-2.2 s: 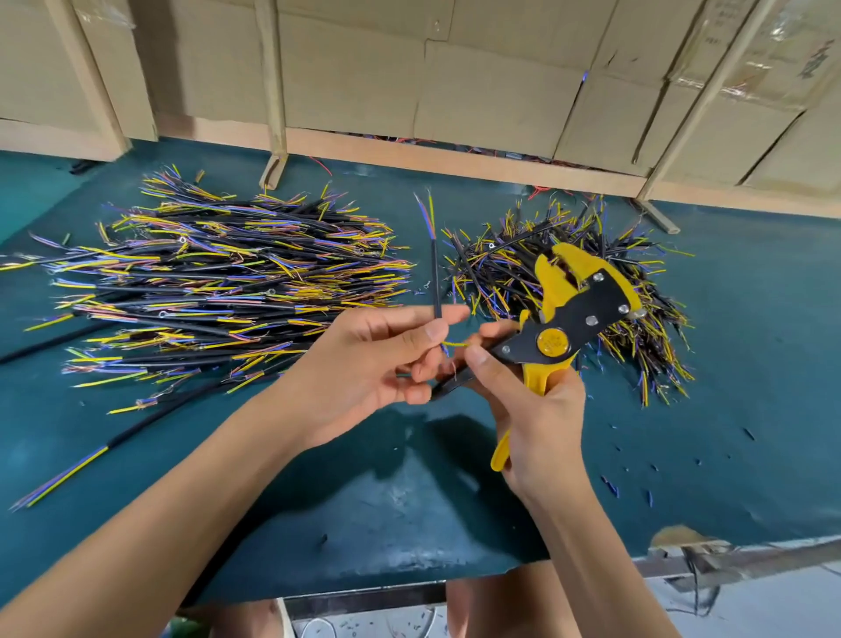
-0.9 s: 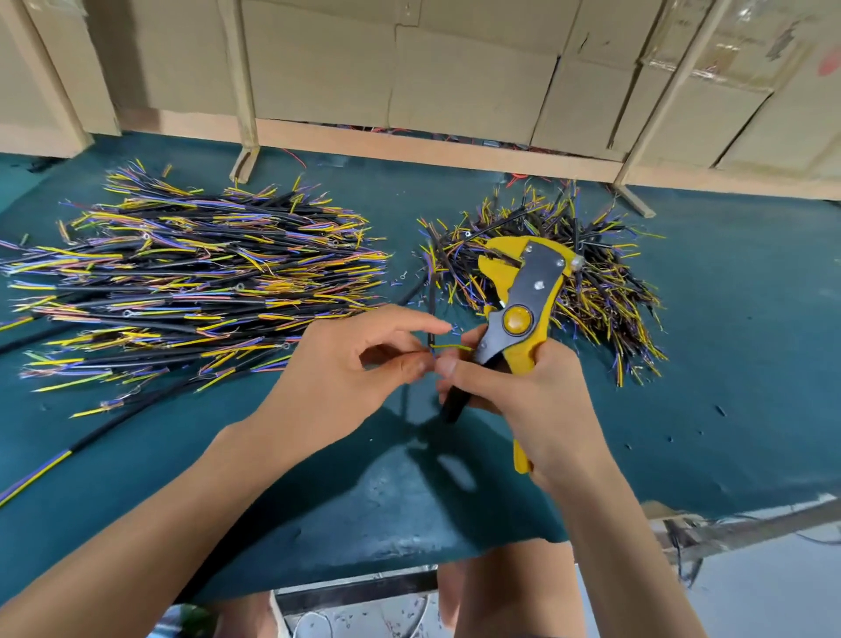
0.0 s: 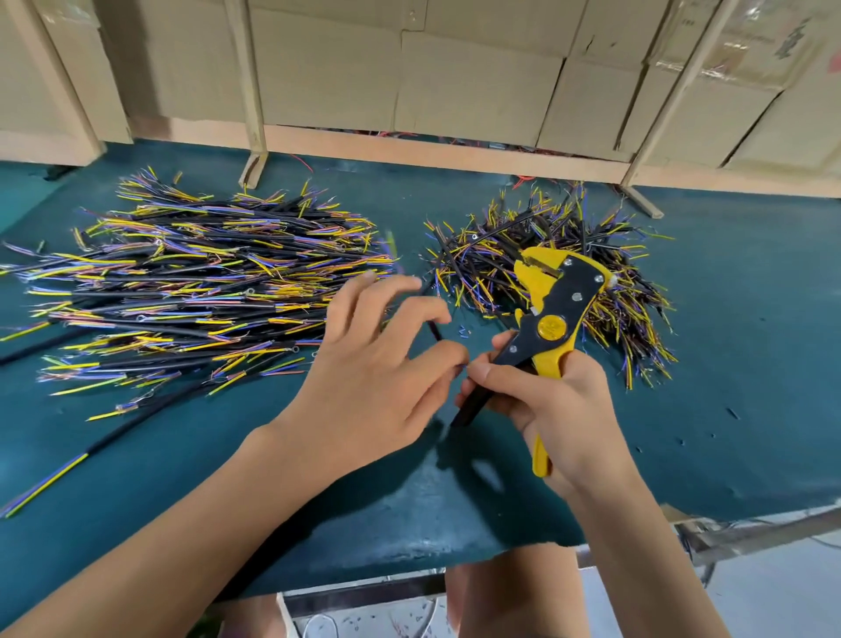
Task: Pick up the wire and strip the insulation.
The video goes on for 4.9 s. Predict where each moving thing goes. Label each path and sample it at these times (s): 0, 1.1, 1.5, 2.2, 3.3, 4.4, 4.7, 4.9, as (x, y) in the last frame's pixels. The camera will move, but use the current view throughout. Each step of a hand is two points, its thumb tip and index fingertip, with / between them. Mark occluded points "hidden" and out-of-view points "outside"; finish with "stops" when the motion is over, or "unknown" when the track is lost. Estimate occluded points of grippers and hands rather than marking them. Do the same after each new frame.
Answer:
yellow and black wire stripper: (551, 328) (557, 345) (550, 332) (505, 388) (507, 392) (508, 389) (486, 380) (488, 381)
short black three-core wire: (428, 320) (425, 381) (425, 375) (403, 342) (406, 346) (390, 314) (407, 328) (413, 330)
left hand: (449, 358)/(448, 353) (458, 387)/(460, 387) (441, 375)/(449, 371) (423, 332)/(441, 292) (421, 337)/(450, 303) (410, 301)/(427, 264) (419, 323)/(435, 300) (424, 325)/(436, 292)
right hand: (473, 370)/(488, 349) (483, 394)/(496, 367) (479, 374)/(490, 355) (460, 440)/(446, 429) (470, 451)/(455, 446) (455, 413)/(444, 414) (437, 409)/(429, 405) (439, 408)/(435, 407)

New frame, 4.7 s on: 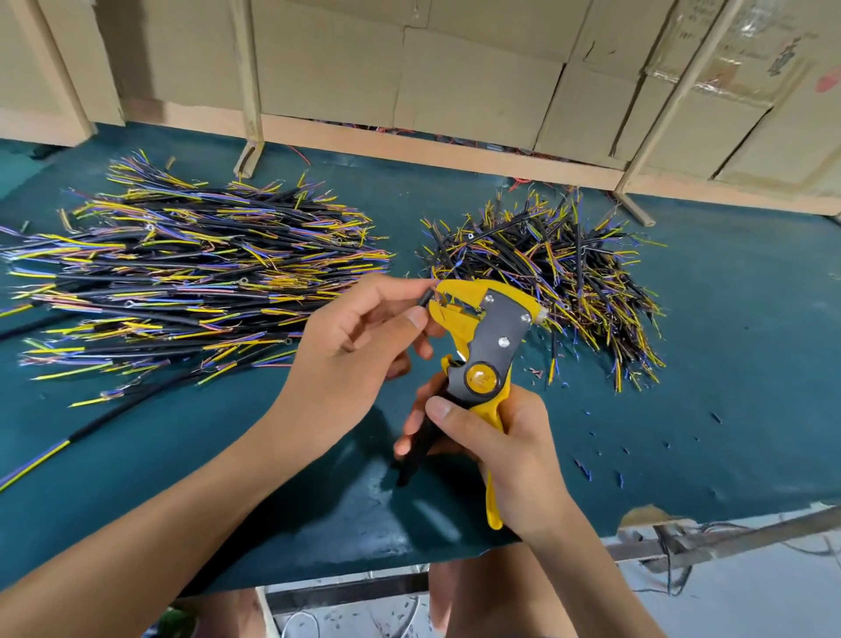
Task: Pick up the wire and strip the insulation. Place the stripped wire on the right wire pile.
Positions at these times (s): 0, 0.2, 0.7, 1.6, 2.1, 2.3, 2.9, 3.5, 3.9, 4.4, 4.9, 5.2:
yellow and black wire stripper: (481, 378) (483, 378) (482, 378) (513, 367) (531, 372) (531, 372) (529, 373) (531, 374) (517, 375) (516, 374) (501, 373) (520, 379)
short black three-core wire: (403, 322) (409, 325) (404, 330) (384, 289) (524, 227) hidden hidden hidden hidden hidden hidden hidden
short black three-core wire: hidden hidden hidden hidden hidden hidden hidden (422, 344) (454, 376) (461, 374) (445, 377) (389, 322)
left hand: (416, 318)/(433, 295) (421, 320)/(433, 288) (417, 321)/(426, 279) (396, 286)/(411, 270) (520, 214)/(526, 160) (354, 280)/(331, 261) (328, 300)/(327, 302) (427, 248)/(431, 248) (422, 306)/(422, 307) (433, 353)/(441, 349) (462, 341)/(460, 324) (417, 302)/(421, 297)
right hand: (431, 405)/(423, 401) (433, 404)/(428, 402) (433, 386)/(428, 413) (462, 360)/(440, 388) (482, 371)/(460, 387) (478, 371)/(459, 386) (475, 374)/(458, 386) (469, 377)/(450, 388) (437, 406)/(448, 388) (436, 396)/(438, 388) (429, 398)/(432, 390) (449, 397)/(445, 395)

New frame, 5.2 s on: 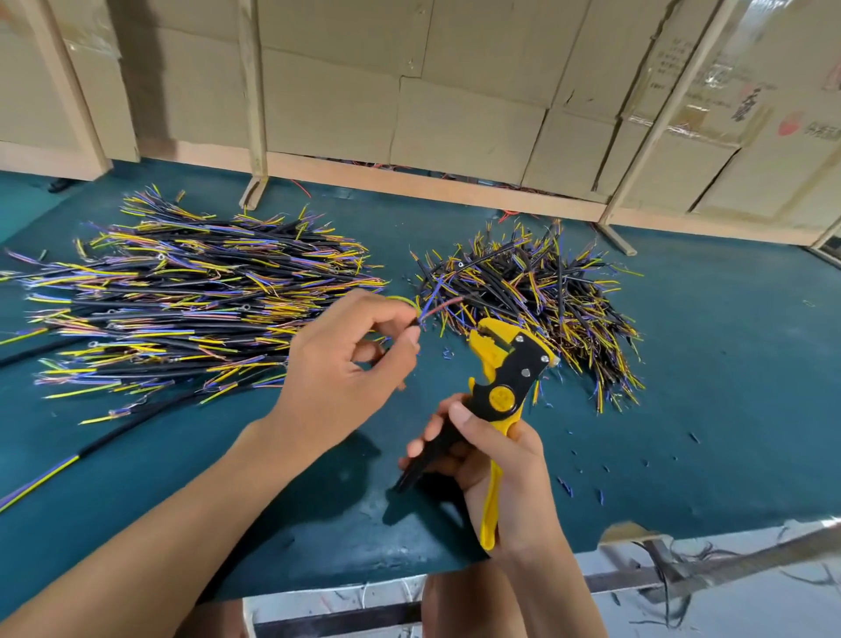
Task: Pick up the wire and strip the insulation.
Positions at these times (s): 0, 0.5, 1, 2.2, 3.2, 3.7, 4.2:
yellow and black wire stripper: (501, 399) (471, 411) (467, 414) (464, 413) (505, 395) stops
short black three-core wire: (381, 346) (332, 341) (336, 348) (345, 334) (508, 245) hidden hidden
left hand: (408, 328)/(411, 323) (362, 334)/(367, 330) (372, 344)/(375, 342) (364, 326)/(373, 335) (500, 233)/(520, 219) (359, 346)/(357, 326) (370, 319)/(371, 320)
right hand: (436, 415)/(433, 414) (414, 446)/(407, 440) (409, 443)/(412, 457) (418, 458)/(403, 448) (460, 399)/(434, 411) (459, 402)/(437, 411) (454, 404)/(431, 413)

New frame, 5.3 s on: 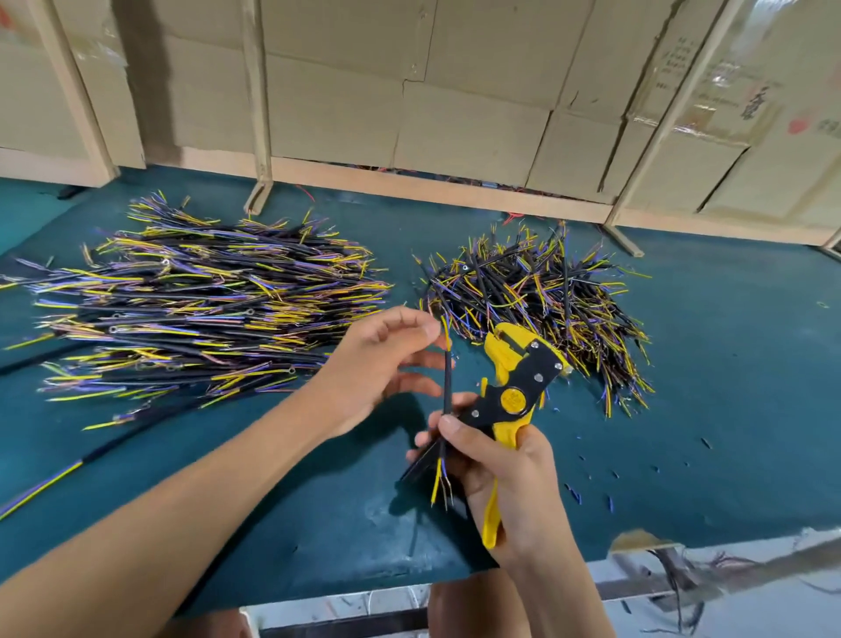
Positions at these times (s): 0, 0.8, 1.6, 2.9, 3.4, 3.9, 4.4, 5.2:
yellow and black wire stripper: (513, 400) (505, 401) (517, 403) (524, 412) (523, 411) (532, 412) (540, 419) (501, 435)
short black three-core wire: (447, 399) (440, 397) (452, 399) (453, 424) (454, 422) (481, 395) (404, 337) (403, 326)
left hand: (434, 329)/(438, 334) (443, 343)/(413, 309) (444, 339)/(407, 278) (460, 360)/(457, 379) (443, 369)/(466, 365) (487, 388)/(455, 329) (423, 329)/(440, 318) (390, 329)/(427, 315)
right hand: (437, 425)/(446, 405) (425, 428)/(438, 410) (439, 423)/(450, 404) (444, 433)/(456, 403) (443, 431)/(459, 407) (473, 412)/(487, 382) (468, 432)/(463, 414) (433, 462)/(422, 444)

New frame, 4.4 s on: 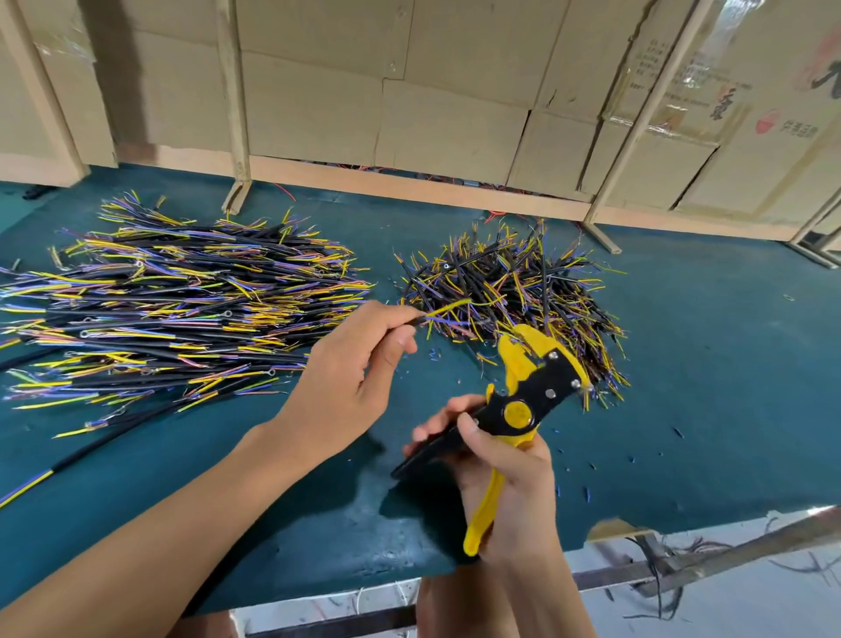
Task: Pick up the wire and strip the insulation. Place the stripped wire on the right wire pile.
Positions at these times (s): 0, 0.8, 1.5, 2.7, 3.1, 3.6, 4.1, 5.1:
yellow and black wire stripper: (516, 414) (479, 431) (485, 429) (488, 429) (525, 437) (533, 415) stops
short black three-core wire: (382, 337) (382, 325) (382, 330) (390, 338) (399, 352) (410, 345) hidden hidden
left hand: (402, 328)/(419, 317) (370, 329)/(406, 314) (380, 322)/(411, 317) (386, 327)/(421, 302) (399, 342)/(433, 319) (417, 308)/(424, 316) (366, 335)/(342, 319) (377, 240)/(384, 233)
right hand: (446, 429)/(442, 412) (412, 459)/(402, 442) (426, 443)/(428, 460) (424, 436)/(416, 442) (460, 433)/(466, 479) (495, 395)/(465, 412) (494, 397)/(464, 414) (486, 392)/(459, 411)

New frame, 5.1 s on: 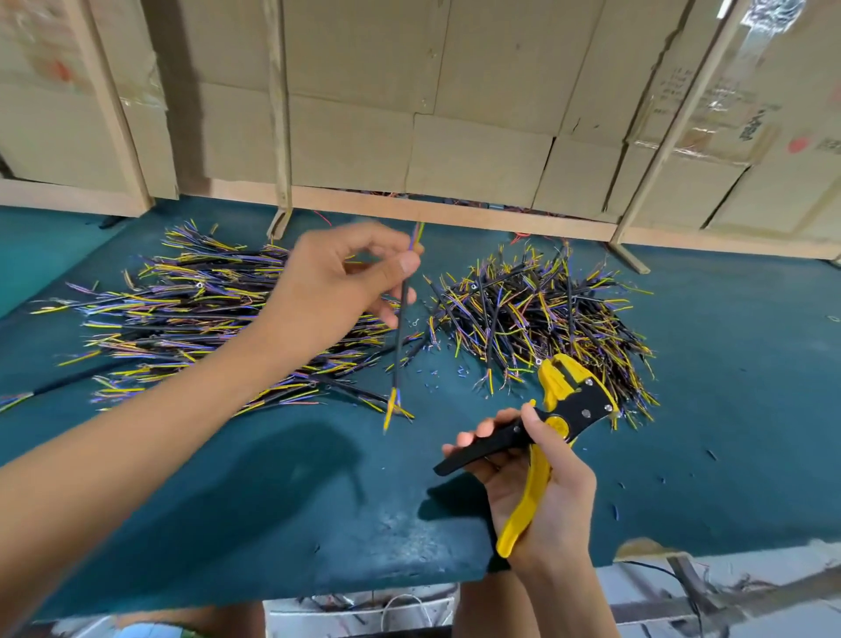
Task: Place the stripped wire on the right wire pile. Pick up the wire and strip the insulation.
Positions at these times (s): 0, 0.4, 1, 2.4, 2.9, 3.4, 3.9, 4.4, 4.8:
yellow and black wire stripper: (555, 428) (511, 431) (518, 435) (533, 430) (531, 432) (531, 431) (505, 435) stops
short black three-core wire: (401, 322) (451, 427) (455, 438) (474, 451) (478, 463) (452, 424) (426, 414) (411, 419) (405, 414)
left hand: (413, 265)/(419, 258) (451, 369)/(447, 365) (459, 385)/(457, 355) (460, 398)/(443, 395) (470, 400)/(464, 391) (448, 370)/(435, 344) (431, 355)/(421, 340) stops
right hand: (514, 406)/(488, 424) (437, 449)/(451, 440) (441, 453)/(457, 438) (460, 438)/(464, 427) (462, 439)/(461, 431) (462, 435)/(464, 437) (437, 462)/(438, 460) (438, 475)/(441, 470) (446, 479)/(444, 474)

